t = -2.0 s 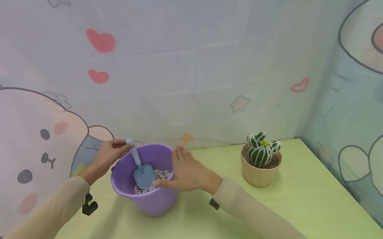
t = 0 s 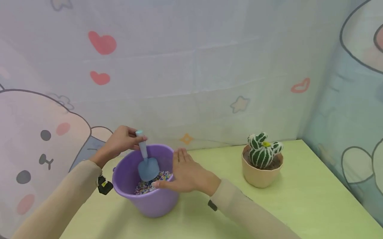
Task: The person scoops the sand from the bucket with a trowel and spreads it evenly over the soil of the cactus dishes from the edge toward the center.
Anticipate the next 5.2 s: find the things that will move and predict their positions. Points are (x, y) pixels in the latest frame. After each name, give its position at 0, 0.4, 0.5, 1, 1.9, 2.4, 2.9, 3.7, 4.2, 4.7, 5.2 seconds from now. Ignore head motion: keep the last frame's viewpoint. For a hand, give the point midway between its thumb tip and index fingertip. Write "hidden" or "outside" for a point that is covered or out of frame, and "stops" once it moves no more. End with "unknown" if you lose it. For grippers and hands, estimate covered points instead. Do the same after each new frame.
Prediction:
light blue plastic trowel: (147, 161) (148, 156) (149, 156) (151, 160) (150, 164) (150, 166) (150, 169) (157, 171) (155, 171) (152, 170) (148, 169)
left hand: (148, 137) (152, 135) (153, 135) (158, 140) (156, 146) (154, 143) (153, 147) (162, 150) (157, 150) (151, 148) (143, 149)

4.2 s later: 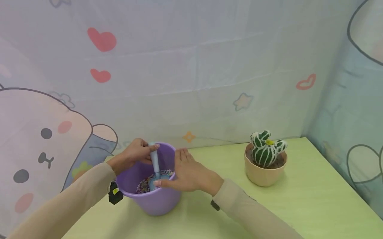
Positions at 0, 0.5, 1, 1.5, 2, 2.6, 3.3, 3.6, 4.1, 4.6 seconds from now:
light blue plastic trowel: (157, 170) (154, 169) (150, 168) (146, 164) (141, 155) (137, 152) (137, 152) (140, 150) (153, 146) (166, 141)
left hand: (159, 149) (153, 147) (145, 147) (136, 144) (127, 138) (121, 136) (120, 135) (122, 135) (134, 130) (148, 126)

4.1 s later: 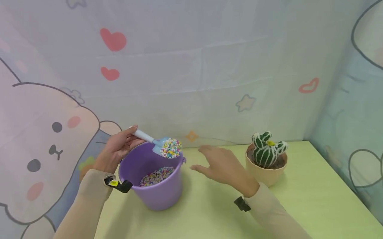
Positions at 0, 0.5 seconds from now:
light blue plastic trowel: (157, 143) (169, 139)
left hand: (140, 127) (153, 123)
right hand: (194, 157) (222, 152)

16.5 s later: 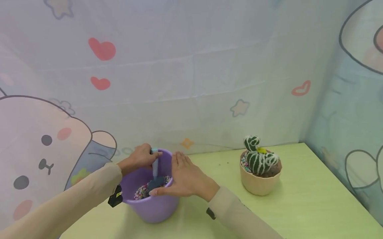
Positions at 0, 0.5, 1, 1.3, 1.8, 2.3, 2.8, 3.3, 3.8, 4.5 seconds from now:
light blue plastic trowel: (156, 175) (158, 173) (151, 174) (149, 171) (145, 169) (134, 164) (132, 163) (131, 163) (135, 162) (156, 154)
left hand: (157, 155) (159, 153) (147, 153) (142, 152) (133, 150) (119, 150) (114, 150) (112, 150) (116, 148) (136, 140)

